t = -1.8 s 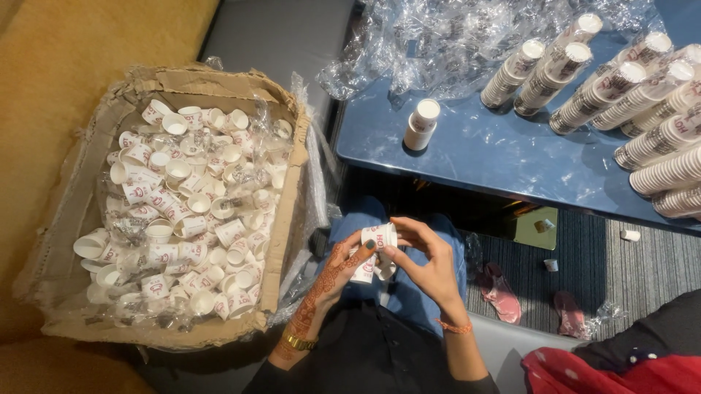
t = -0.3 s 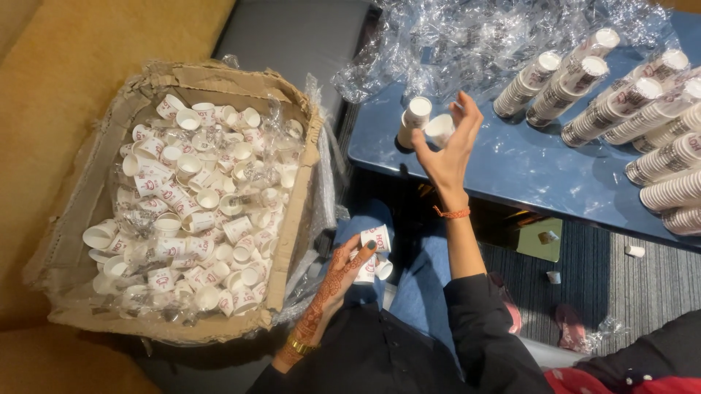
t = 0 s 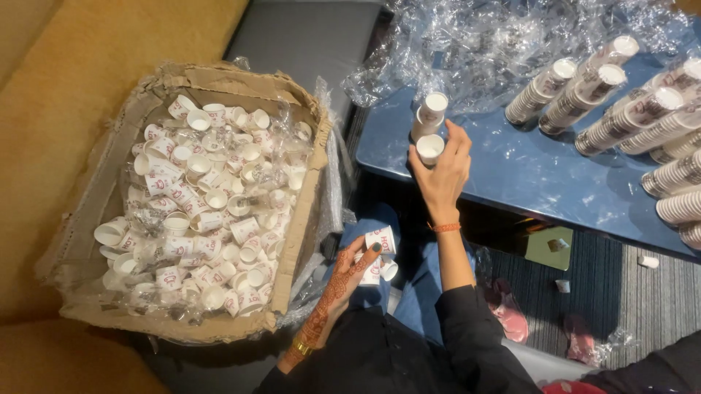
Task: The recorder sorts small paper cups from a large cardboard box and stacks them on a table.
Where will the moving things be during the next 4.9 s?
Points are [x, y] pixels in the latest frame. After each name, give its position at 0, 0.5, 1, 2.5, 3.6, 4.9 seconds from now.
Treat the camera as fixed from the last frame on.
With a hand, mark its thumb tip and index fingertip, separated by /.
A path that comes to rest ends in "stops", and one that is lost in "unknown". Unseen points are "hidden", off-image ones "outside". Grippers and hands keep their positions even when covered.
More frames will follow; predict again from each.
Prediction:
white paper cup with red print: [429, 149] [449, 113] [438, 113] [453, 128] hidden hidden
white paper cup with red print: [380, 241] [373, 234] [372, 241] [482, 170] [440, 122] [433, 127]
white paper cup with red print: [370, 273] [364, 267] [364, 273] [370, 270] [371, 277] [399, 263]
white paper cup with red print: [388, 269] [381, 263] [381, 269] [392, 274] [392, 279] [422, 257]
left hand: [379, 248]/[383, 239] [368, 244]/[356, 232] [371, 250]/[365, 238] [373, 245]/[386, 256] [373, 253]/[386, 265] [408, 238]/[416, 250]
right hand: [413, 142]/[450, 116] [436, 121]/[472, 108] [416, 118]/[437, 105] [462, 178]/[489, 149] [416, 142]/[442, 120] [565, 348]/[585, 337]

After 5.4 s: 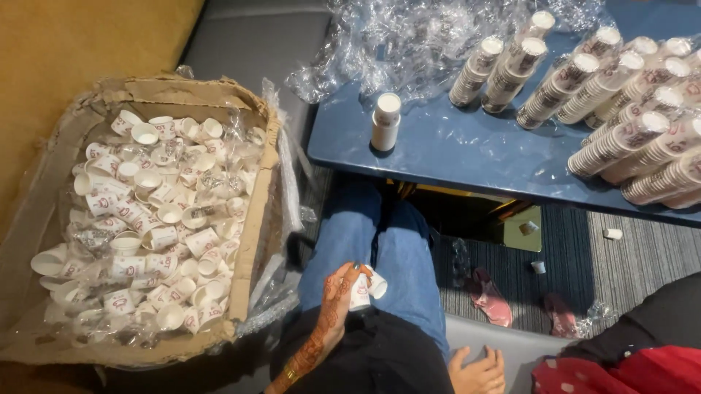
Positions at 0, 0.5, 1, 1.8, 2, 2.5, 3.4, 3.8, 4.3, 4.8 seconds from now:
white paper cup with red print: [359, 292] [347, 270] [344, 265] [366, 252] [374, 240] [398, 105] [388, 114] stops
white paper cup with red print: [377, 286] [362, 264] [361, 260] [360, 252] [359, 250] [358, 246] [362, 243] [395, 242] [402, 240] [380, 245]
white paper cup with red print: hidden hidden hidden hidden hidden [371, 258] [382, 259] [387, 260] [381, 255] [370, 179]
left hand: [356, 265]/[368, 271] [338, 245]/[352, 254] [328, 241]/[352, 250] [348, 241]/[360, 248] [343, 236]/[359, 246] [339, 233]/[358, 241] [342, 236]/[363, 237] [383, 254]/[386, 247] [381, 264]/[377, 241] [381, 193]/[359, 165]

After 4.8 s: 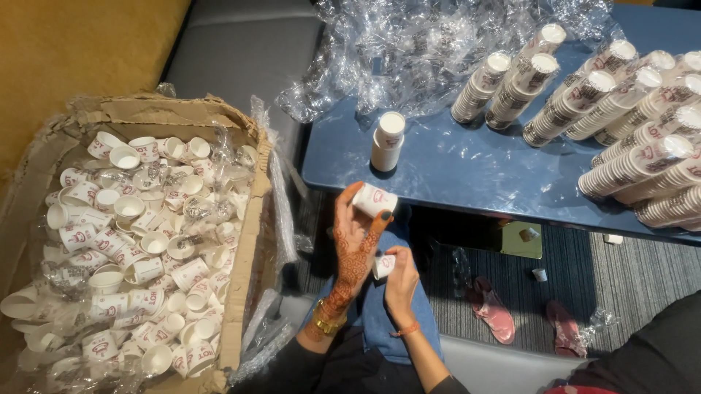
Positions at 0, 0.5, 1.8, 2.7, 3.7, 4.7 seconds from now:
white paper cup with red print: [384, 266] [394, 259] [384, 121] [390, 127] [399, 129] [394, 132]
white paper cup with red print: [375, 201] [366, 253] stops
left hand: [388, 217]/[361, 186] [376, 259]/[356, 238] [356, 248]/[365, 247] stops
right hand: [404, 250]/[388, 254] [390, 253]/[390, 249] [367, 134]/[392, 110] [380, 144]/[400, 119] [381, 143]/[398, 114] [380, 144]/[388, 119]

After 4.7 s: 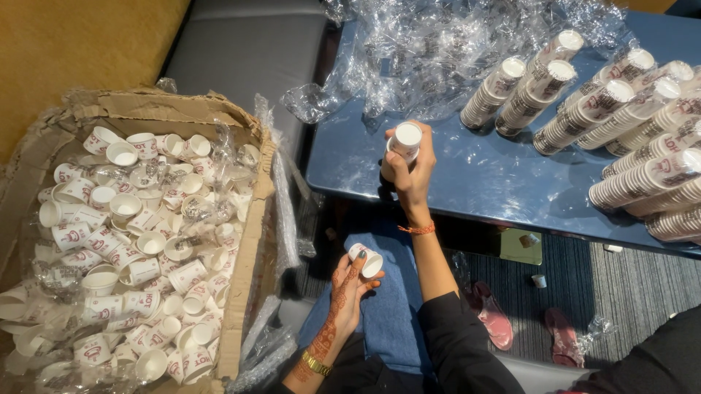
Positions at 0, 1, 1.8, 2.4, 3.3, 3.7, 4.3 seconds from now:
right hand: [392, 152]/[401, 127] [392, 152]/[400, 128] [392, 151]/[398, 130] [407, 150]/[401, 129] [410, 152]/[402, 131] [413, 151]/[397, 133] [442, 138]/[400, 126]

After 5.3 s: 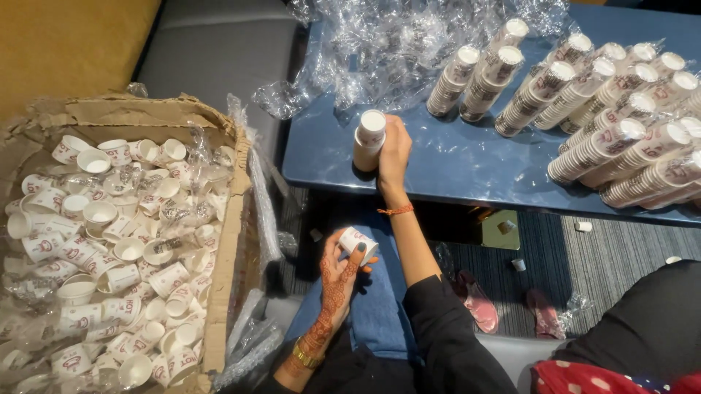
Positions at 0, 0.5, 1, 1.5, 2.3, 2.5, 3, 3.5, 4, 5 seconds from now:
white paper cup with red print: [357, 244] [354, 222] [349, 213] [332, 196] [329, 190] [335, 190] [318, 186] [309, 185] [308, 185] [311, 179]
white paper cup with red print: hidden hidden hidden hidden hidden hidden [355, 195] [353, 195] [390, 123] [376, 121]
left hand: [360, 248]/[350, 231] [359, 227]/[345, 209] [356, 218]/[340, 199] [342, 200]/[319, 179] [335, 195]/[321, 176] [345, 195]/[328, 177] [327, 195]/[313, 174] [317, 196]/[302, 175] [317, 192]/[300, 173] [316, 188]/[303, 166]
right hand: [389, 122]/[374, 121] [390, 125]/[375, 125] [392, 125]/[375, 126] [395, 123]/[375, 124] [363, 210]/[380, 181] [343, 215]/[362, 185] [354, 207]/[377, 172] [343, 211]/[363, 176] [364, 132]/[400, 108] [359, 137]/[378, 120]

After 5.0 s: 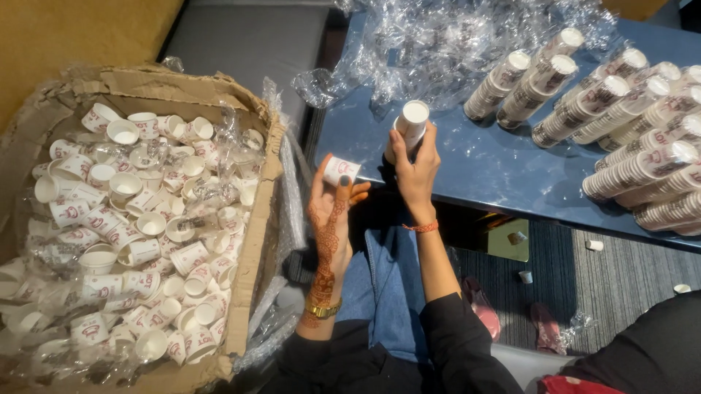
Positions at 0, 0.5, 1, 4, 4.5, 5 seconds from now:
white paper cup with red print: [341, 172] [371, 139] [431, 114] [425, 119] stops
left hand: [347, 182]/[333, 157] [383, 149]/[357, 120] [435, 131]/[421, 96] unknown
right hand: [394, 133]/[415, 118] [395, 134]/[408, 128] [405, 136]/[416, 123] [396, 139]/[419, 113] [398, 137]/[421, 114] [416, 161]/[446, 127]

